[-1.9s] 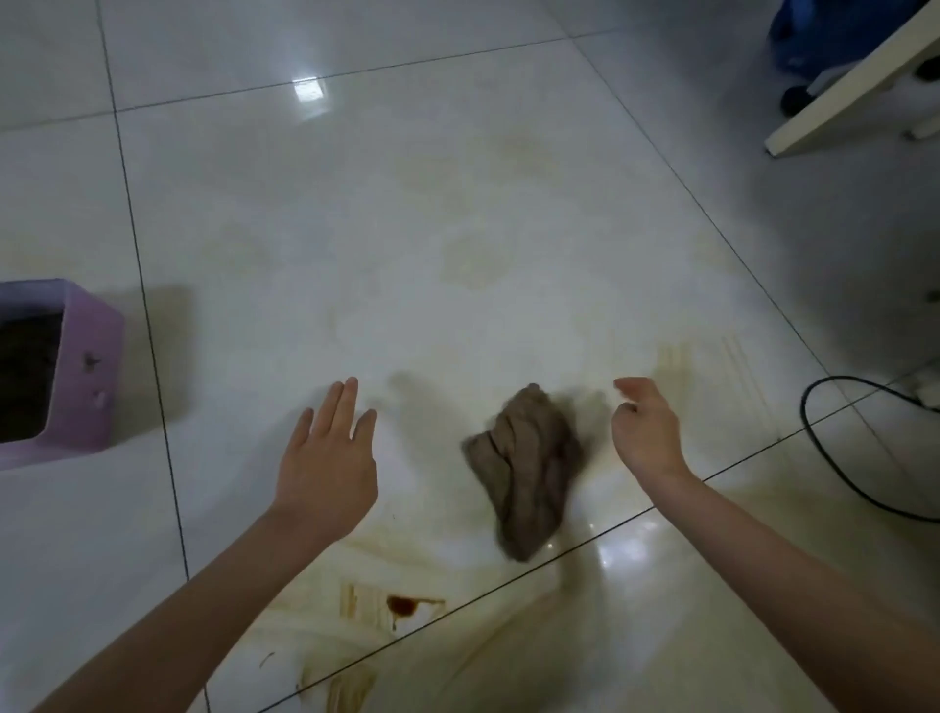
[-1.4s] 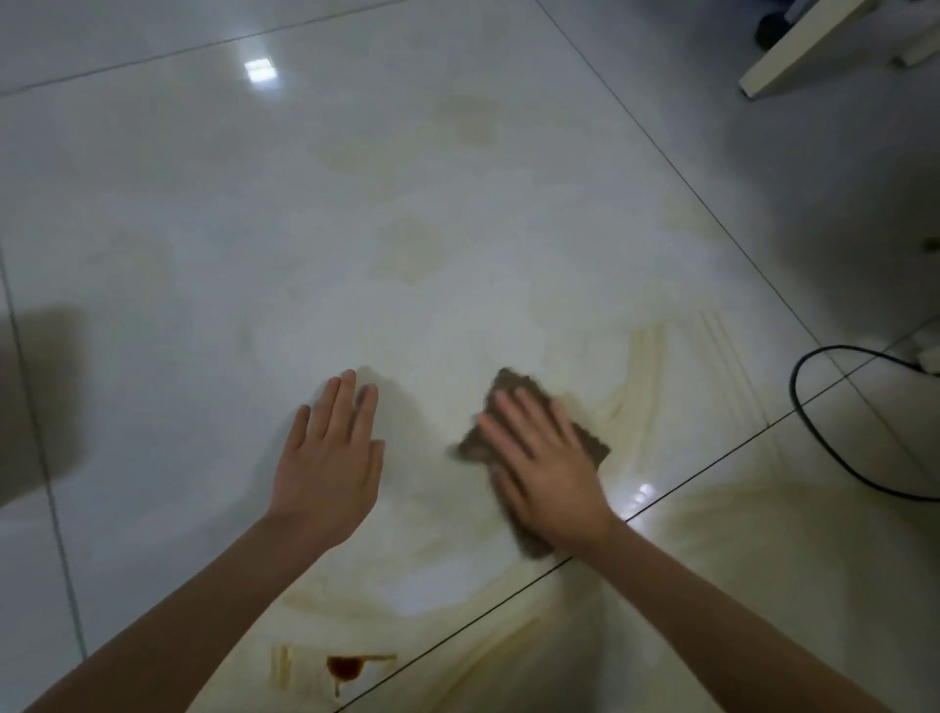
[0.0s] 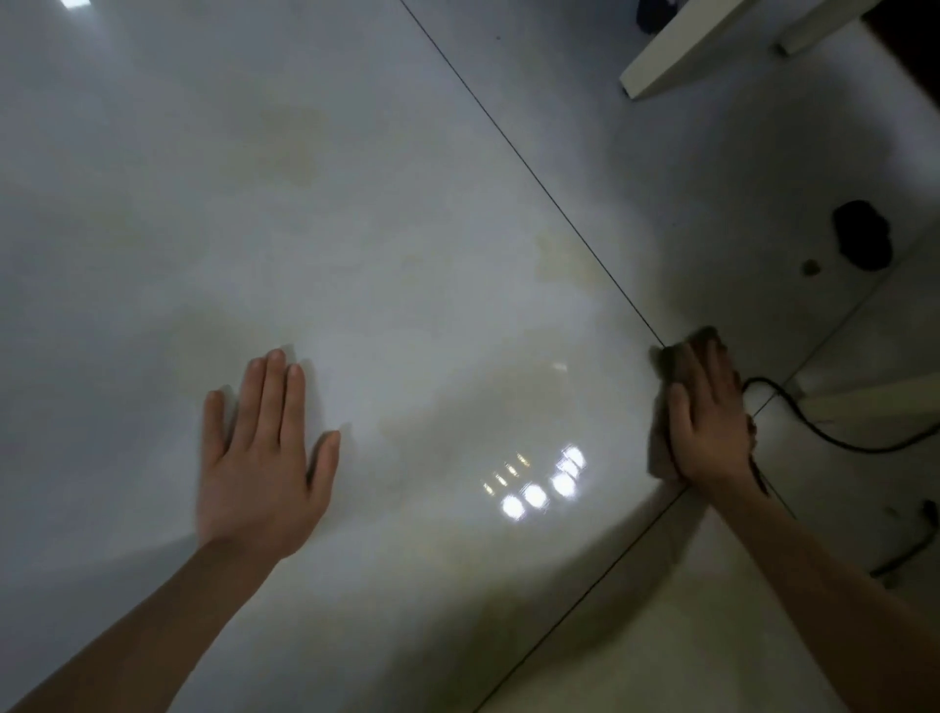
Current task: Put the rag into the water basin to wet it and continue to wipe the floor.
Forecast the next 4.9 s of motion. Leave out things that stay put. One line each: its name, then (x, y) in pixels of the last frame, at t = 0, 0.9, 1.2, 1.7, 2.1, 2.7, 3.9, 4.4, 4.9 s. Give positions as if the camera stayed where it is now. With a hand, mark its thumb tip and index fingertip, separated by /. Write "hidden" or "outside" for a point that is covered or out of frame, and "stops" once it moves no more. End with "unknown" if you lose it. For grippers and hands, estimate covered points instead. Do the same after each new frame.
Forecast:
brown rag: (693, 400) (455, 568) (620, 443) (299, 710) outside outside outside outside outside
left hand: (328, 431)/(285, 369) (330, 428)/(287, 367) (330, 418)/(289, 358) (115, 701)/(98, 610) outside outside outside outside outside
right hand: (677, 383)/(688, 348) (421, 608)/(398, 545) (593, 435)/(594, 384) outside/(233, 695) outside outside outside outside outside

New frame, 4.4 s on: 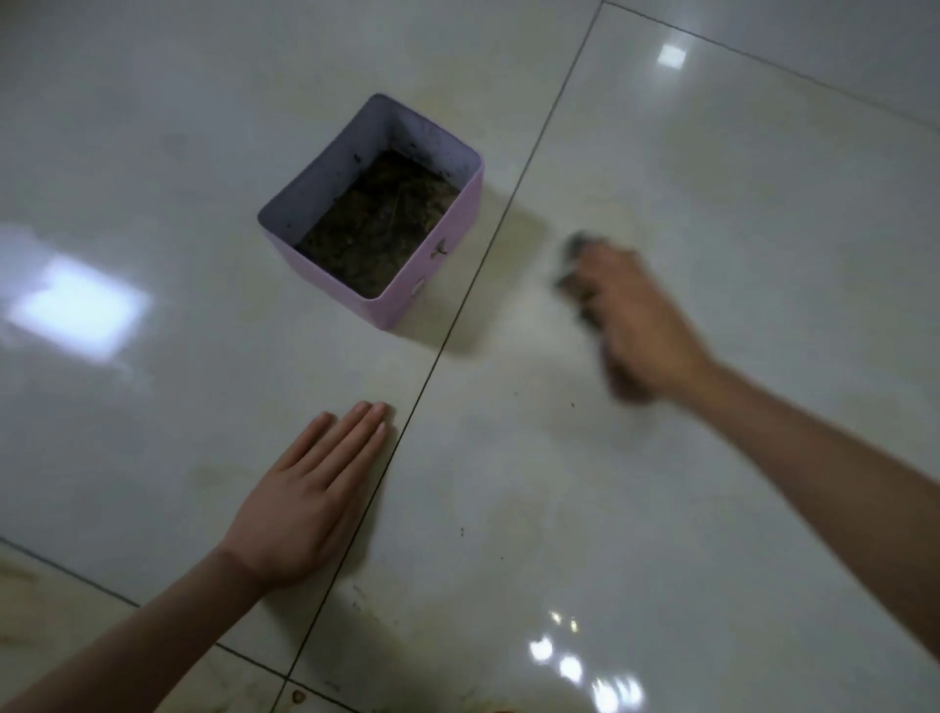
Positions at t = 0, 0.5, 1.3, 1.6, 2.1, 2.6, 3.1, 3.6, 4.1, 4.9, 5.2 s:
brown rag: (605, 309) (526, 490) (547, 420) (515, 597) (567, 489) (580, 388) (532, 666) (363, 591) (343, 594) (342, 564) (394, 708)
left hand: (363, 481)/(381, 421) (360, 477)/(376, 417) (363, 481)/(378, 420) (356, 483)/(378, 422) (361, 478)/(380, 420) (336, 511)/(358, 446) (216, 609)/(251, 540) (192, 637)/(253, 559) (202, 628)/(255, 562) (104, 611)/(157, 529) (72, 625)/(125, 551)
right hand: (557, 345)/(536, 312) (524, 487)/(481, 468) (555, 400)/(531, 374) (526, 580)/(480, 547) (588, 496)/(585, 460) (573, 384)/(571, 345) (563, 648)/(555, 592) (371, 660)/(358, 568) (314, 647)/(330, 572) (360, 583)/(355, 513) outside/(407, 642)

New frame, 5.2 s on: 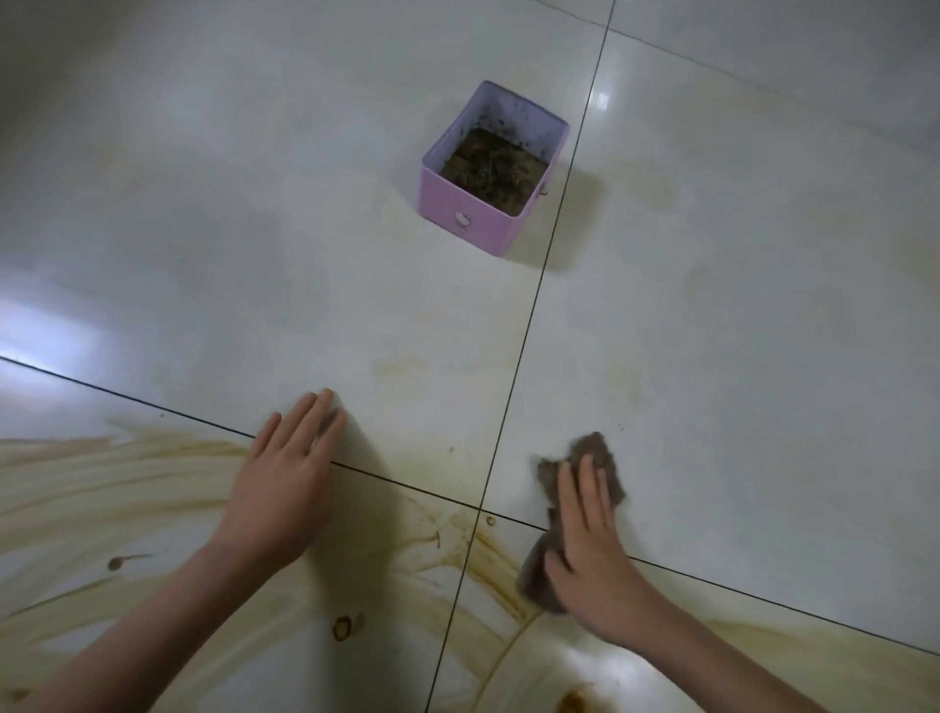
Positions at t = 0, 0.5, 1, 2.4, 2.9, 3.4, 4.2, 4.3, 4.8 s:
brown rag: (570, 512) (443, 455) (667, 485) (631, 377) (594, 288) (419, 301) (527, 331) (522, 337) (662, 467)
left hand: (292, 491)/(324, 432) (295, 459)/(336, 407) (373, 445)/(397, 397) (457, 394)/(475, 341) (424, 377)/(452, 334) (290, 390)/(292, 341) (290, 440)/(304, 376) (324, 447)/(336, 384) (380, 469)/(402, 421)
right hand: (545, 535)/(577, 456) (457, 492)/(408, 438) (668, 494)/(661, 454) (647, 373)/(625, 333) (607, 302)/(599, 273) (410, 282)/(386, 260) (535, 328)/(499, 322) (534, 350)/(504, 343) (666, 469)/(663, 416)

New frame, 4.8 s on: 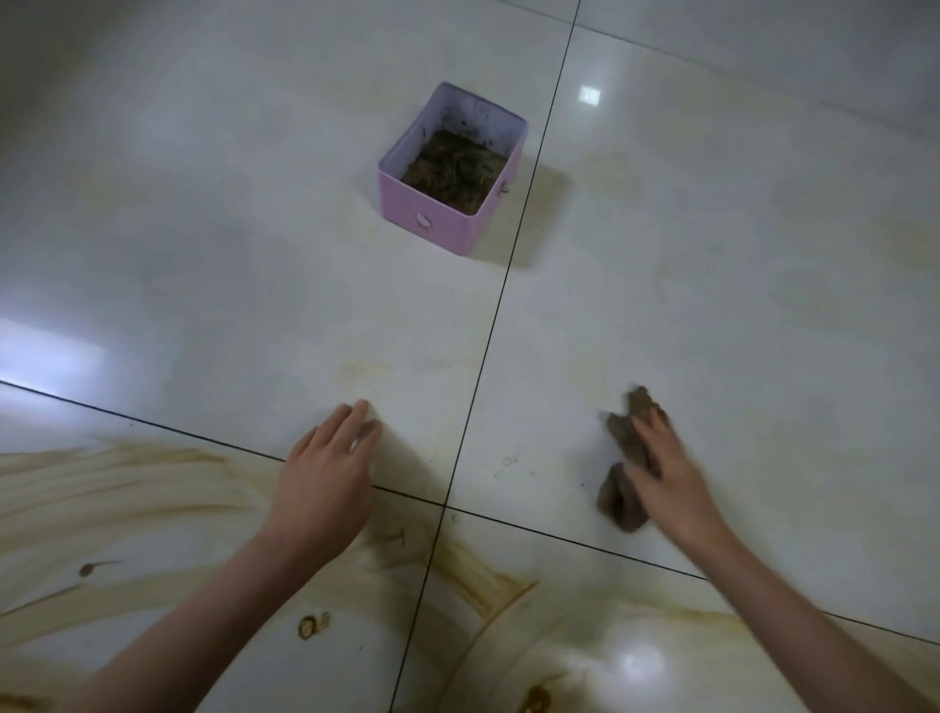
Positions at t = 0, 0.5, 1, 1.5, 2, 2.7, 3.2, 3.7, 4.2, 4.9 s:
brown rag: (630, 459) (550, 486) (368, 492) (483, 361) (855, 100) outside outside outside outside outside
pink tin box with dirt inside: (452, 171) (452, 171) (452, 171) (452, 171) (487, 154) (448, 167) stops
left hand: (345, 470)/(369, 422) (349, 454)/(381, 405) (276, 459)/(314, 419) (332, 374)/(377, 348) (612, 158)/(639, 159) outside outside outside (370, 7)/(397, 6) outside
right hand: (633, 460)/(630, 408) (540, 519)/(539, 436) (392, 518)/(371, 475) (487, 392)/(487, 345) (839, 140)/(873, 61) (519, 19)/outside outside outside outside outside

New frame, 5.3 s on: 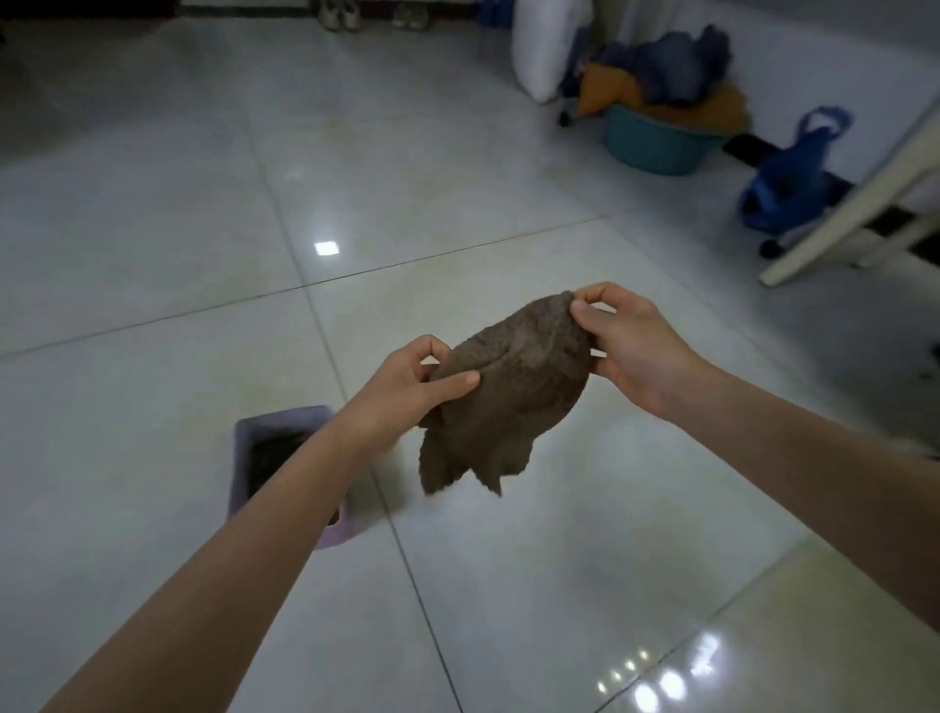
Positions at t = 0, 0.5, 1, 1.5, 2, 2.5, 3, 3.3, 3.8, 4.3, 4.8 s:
brown rag: (507, 390) (797, 491) outside outside (915, 516) (934, 481) (933, 485) (851, 555) (902, 513) (860, 545) (855, 574)
left hand: (481, 373)/(460, 375) (780, 415)/(769, 423) outside/(917, 517) (830, 588)/(784, 517) (871, 601)/(787, 519) (869, 597)/(787, 518) (879, 591)/(778, 518) (864, 591)/(767, 519) (856, 606)/(785, 517) outside/(656, 618) outside
right hand: (568, 305)/(566, 311) (843, 416)/(849, 410) outside (928, 653)/outside (883, 516)/(893, 489) (933, 481)/(920, 454) (933, 490)/(912, 463) (854, 578)/(825, 543) (884, 520)/(871, 489) (840, 543)/(842, 516) (836, 562)/(833, 533)

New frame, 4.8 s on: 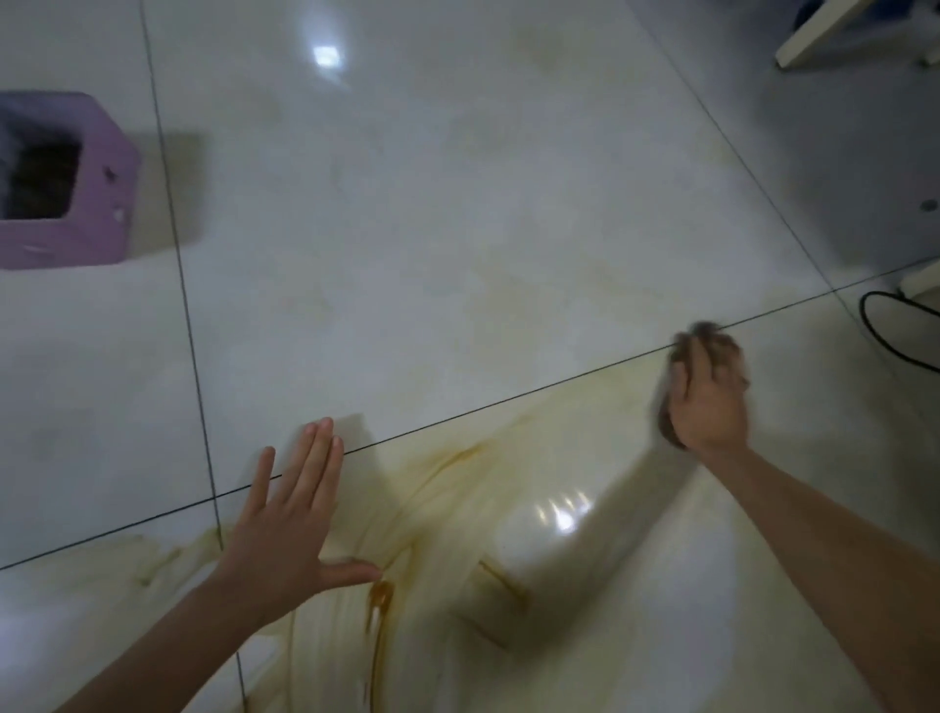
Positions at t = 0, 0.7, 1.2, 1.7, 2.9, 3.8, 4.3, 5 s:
brown rag: (699, 375) (661, 401) (403, 424) (266, 535) (289, 415) (262, 412) (156, 425) (377, 257)
left hand: (382, 560)/(314, 468) (326, 584)/(285, 481) (189, 661)/(131, 557) outside/(132, 562) (167, 666)/(147, 524) (94, 510)/(127, 487) (44, 486)/(86, 460) (5, 183)/(62, 239)
right hand: (680, 358)/(697, 335) (633, 397)/(656, 370) (394, 437)/(375, 397) (256, 558)/(230, 541) (276, 430)/(270, 376) (205, 451)/(208, 387) (130, 468)/(114, 435) (347, 271)/(361, 250)

